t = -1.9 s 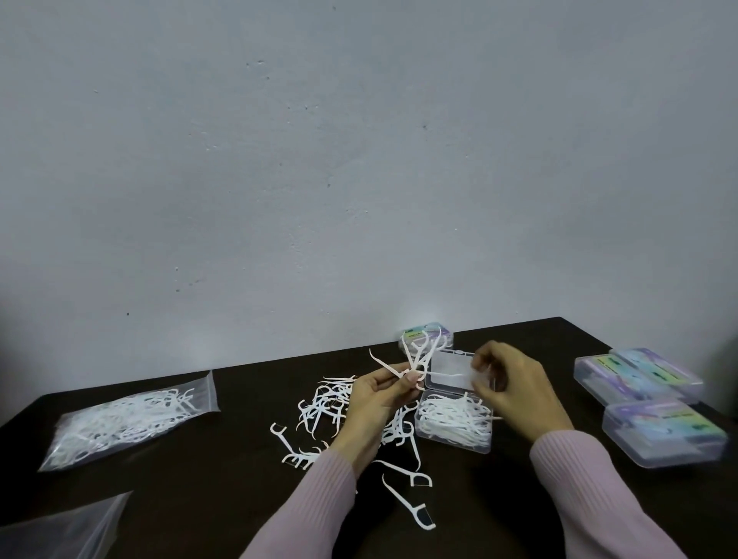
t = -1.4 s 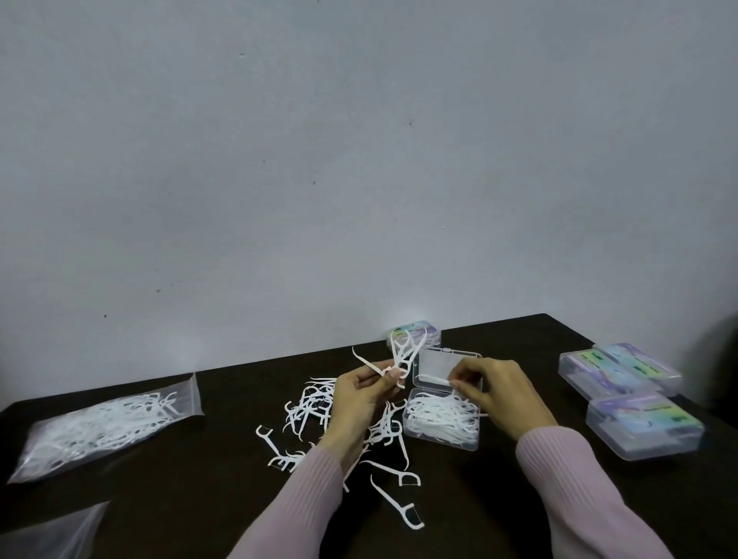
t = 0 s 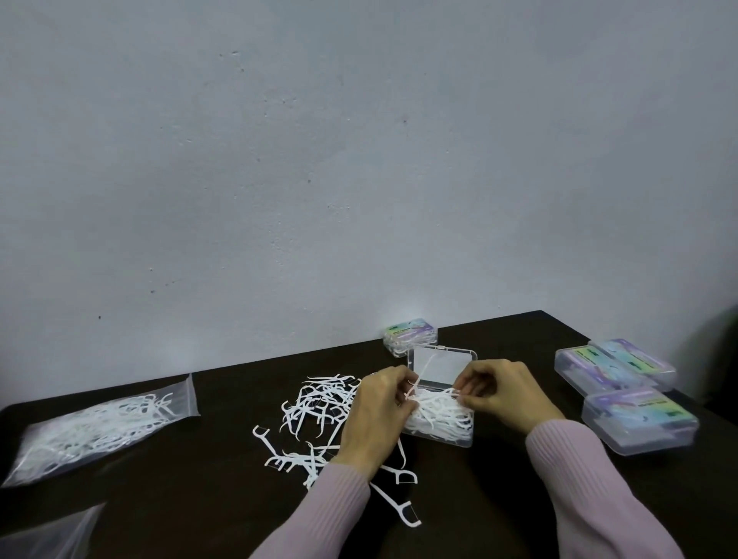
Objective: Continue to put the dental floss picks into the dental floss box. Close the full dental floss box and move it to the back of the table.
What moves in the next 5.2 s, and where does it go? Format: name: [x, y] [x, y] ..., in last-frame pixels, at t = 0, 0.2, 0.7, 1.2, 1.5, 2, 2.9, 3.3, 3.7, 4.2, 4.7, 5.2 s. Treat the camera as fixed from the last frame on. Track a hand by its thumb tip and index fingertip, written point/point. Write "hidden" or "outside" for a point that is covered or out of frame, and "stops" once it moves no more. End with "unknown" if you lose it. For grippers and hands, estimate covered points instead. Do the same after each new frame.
left hand: [417, 398]/[421, 373] [419, 393]/[424, 371] [421, 395]/[420, 377] [443, 410]/[427, 386] [440, 398]/[427, 381] [416, 392]/[424, 380] [415, 389]/[422, 381] [421, 394]/[427, 383] [411, 387]/[418, 374] [382, 372]/[397, 368] [401, 404]/[401, 380] [417, 405]/[414, 376]
right hand: [458, 402]/[453, 390] [467, 402]/[464, 392] [464, 408]/[458, 396] [451, 409]/[445, 387] [447, 406]/[435, 380] [453, 401]/[450, 392] [455, 404]/[457, 400] [453, 404]/[453, 398] [460, 392]/[468, 380] [465, 345]/[451, 358] [452, 379]/[441, 379] [439, 399]/[437, 381]

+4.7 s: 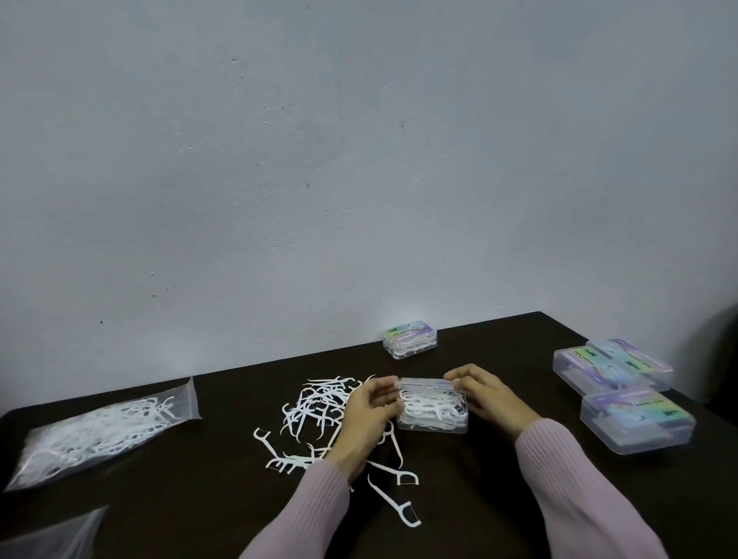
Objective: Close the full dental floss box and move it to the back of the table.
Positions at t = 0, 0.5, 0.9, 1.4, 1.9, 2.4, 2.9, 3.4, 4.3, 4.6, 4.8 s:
clear plastic floss box with colorful label: [432, 406] [431, 405] [431, 407] [430, 406] [429, 405] [428, 384] [423, 356] stops
clear plastic floss box with colorful label: [638, 420] [638, 420] [638, 420] [638, 420] [638, 420] [638, 420] [638, 420] [638, 420] [607, 404] [599, 413] [570, 411]
left hand: [400, 405]/[400, 382] [416, 406]/[413, 377] [418, 400]/[410, 376] [414, 415]/[406, 382] [413, 416]/[407, 383] [373, 378]/[380, 356] [345, 374]/[355, 358] [329, 371]/[338, 353] [522, 419]/[530, 396] [581, 440]/[585, 410] [565, 435]/[572, 407]
right hand: [451, 380]/[440, 380] [438, 400]/[435, 382] [439, 411]/[437, 383] [439, 401]/[434, 386] [440, 403]/[434, 386] [404, 392]/[407, 369] [408, 367]/[405, 352] [398, 368]/[409, 331] [584, 400]/[595, 370] [607, 414]/[634, 381] [584, 429]/[600, 381]

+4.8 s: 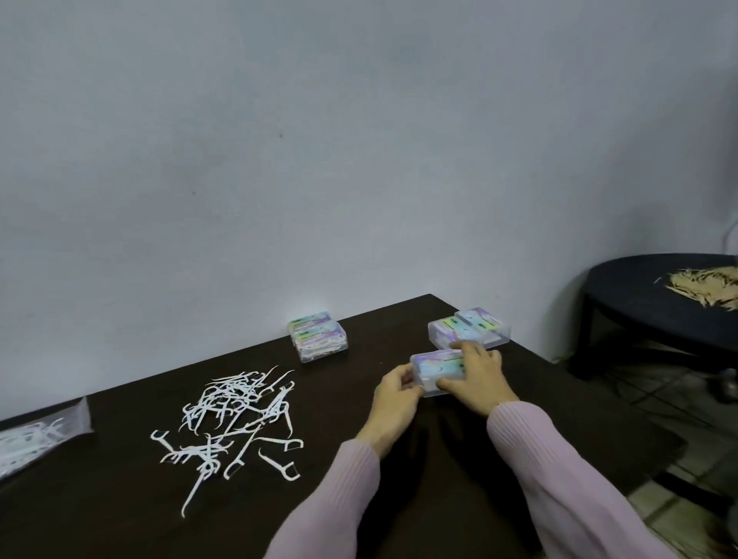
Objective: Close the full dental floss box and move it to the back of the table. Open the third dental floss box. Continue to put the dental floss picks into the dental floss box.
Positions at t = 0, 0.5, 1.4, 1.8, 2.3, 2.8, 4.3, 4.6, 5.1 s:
clear plastic floss box with colorful label: [445, 371] [369, 378] [313, 374] [294, 380] [287, 372] [264, 382] [270, 385] [283, 381] [288, 384]
pile of white floss picks: [233, 416] [233, 416] [162, 417] [102, 424] stops
left hand: [421, 386]/[428, 364] [334, 396]/[328, 361] [252, 389]/[245, 371] [248, 386]/[252, 358] [264, 375]/[264, 354] [243, 357]/[259, 362] [238, 378]/[237, 330] [216, 381]/[217, 337] [203, 406]/[207, 366]
right hand: [435, 378]/[450, 340] [361, 394]/[372, 353] [300, 387]/[312, 346] [281, 386]/[297, 349] [273, 383]/[289, 331] [264, 411]/[227, 356] [264, 402]/[262, 359] [288, 408]/[292, 346] [287, 389]/[297, 360]

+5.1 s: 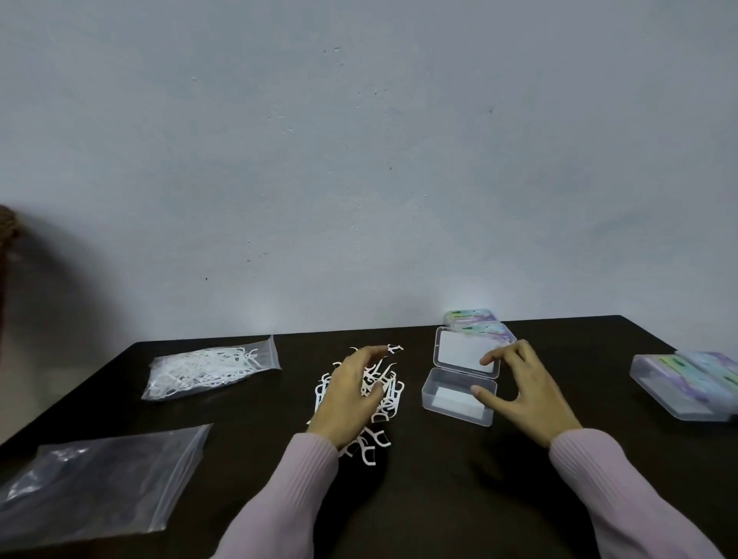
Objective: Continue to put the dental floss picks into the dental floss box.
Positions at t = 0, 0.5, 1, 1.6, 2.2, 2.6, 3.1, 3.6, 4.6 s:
pile of white floss picks: [364, 398] [343, 410] [341, 394] [337, 394] [344, 387] [343, 392] [362, 391] stops
small bunch of white floss picks: hidden hidden hidden hidden hidden [384, 401] [408, 387] [469, 378] [489, 372]
small bunch of white floss picks: hidden hidden hidden hidden hidden [341, 398] [350, 372] [408, 367] [457, 396]
white floss pick: hidden hidden hidden hidden hidden hidden hidden [491, 407] [522, 422]
left hand: [382, 380]/[389, 343] [349, 476]/[326, 381] [360, 439]/[341, 368] [340, 428]/[339, 365] [346, 407]/[351, 390] [344, 398]/[344, 381] [343, 378]/[341, 370] [406, 374]/[409, 365] [441, 379]/[452, 354]
right hand: [465, 388]/[478, 360] [376, 435]/[383, 386] [350, 417]/[368, 365] [347, 419]/[360, 373] [370, 407]/[363, 394] [378, 401]/[373, 392] [403, 382]/[404, 373] [468, 373]/[461, 363] [477, 359]/[473, 353]

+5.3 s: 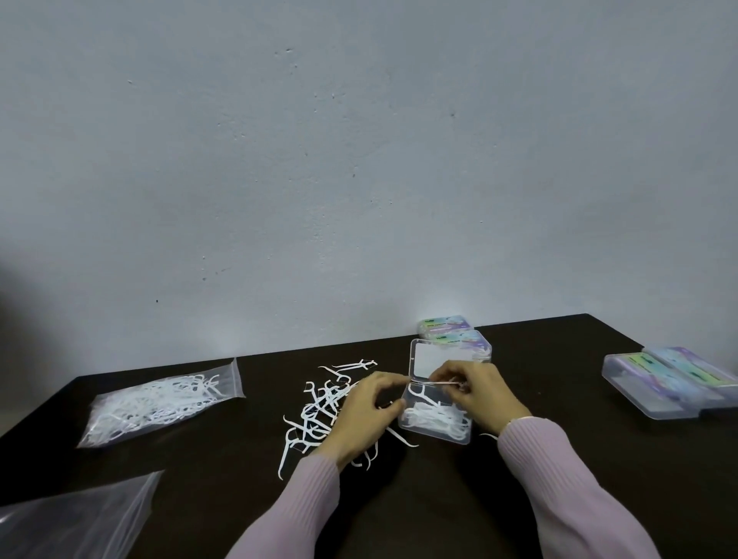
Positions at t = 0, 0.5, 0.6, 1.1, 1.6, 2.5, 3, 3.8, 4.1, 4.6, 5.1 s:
pile of white floss picks: [324, 415] [324, 415] [324, 415] [324, 415] [324, 415] [313, 427] [319, 431] [322, 424] [322, 405] stops
white floss pick: [490, 436] [490, 436] [490, 436] [482, 464] [406, 407] hidden hidden hidden hidden hidden hidden
small bunch of white floss picks: hidden hidden hidden hidden hidden hidden hidden [363, 428] [394, 398] [428, 405] hidden
small bunch of white floss picks: hidden hidden hidden hidden hidden hidden hidden [326, 428] [329, 408] [393, 375] [439, 385]
left hand: [405, 398]/[413, 375] [405, 396]/[412, 379] [401, 395]/[408, 381] [363, 407]/[376, 399] [311, 411]/[325, 398] [306, 434]/[326, 397] [316, 426]/[335, 413] [320, 430]/[317, 423] [327, 415]/[316, 428] [392, 384]/[391, 386] [431, 381]/[430, 373]
right hand: [442, 384]/[430, 378] [479, 384]/[471, 386] [486, 400]/[484, 398] [476, 438]/[478, 433] [416, 382]/[419, 380] [348, 431]/[353, 409] [350, 434]/[344, 402] [380, 427]/[375, 425] [399, 409]/[389, 400] [431, 398]/[427, 389] [462, 408]/[460, 399]

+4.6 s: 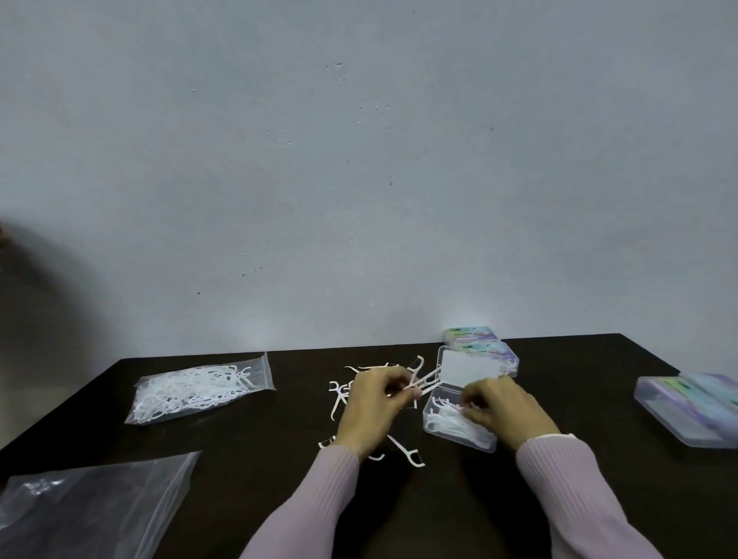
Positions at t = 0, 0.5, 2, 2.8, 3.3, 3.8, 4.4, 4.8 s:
pile of white floss picks: [345, 399] [345, 399] [345, 399] [357, 402] [363, 409] [363, 420] [353, 418] [362, 415]
small bunch of white floss picks: [422, 379] [466, 393] hidden hidden hidden hidden hidden hidden
left hand: [421, 388]/[420, 390] [459, 388]/[458, 381] [354, 447]/[368, 437] [351, 418]/[345, 364] [356, 416]/[357, 370] [370, 452]/[364, 389] [338, 419]/[335, 410] [335, 412]/[335, 404]
right hand: [458, 405]/[454, 395] [489, 417]/[487, 408] [395, 433]/[386, 427] [380, 412]/[371, 373] [379, 409]/[357, 385] [385, 412]/[374, 398] [387, 404]/[383, 401] [392, 397]/[392, 393]

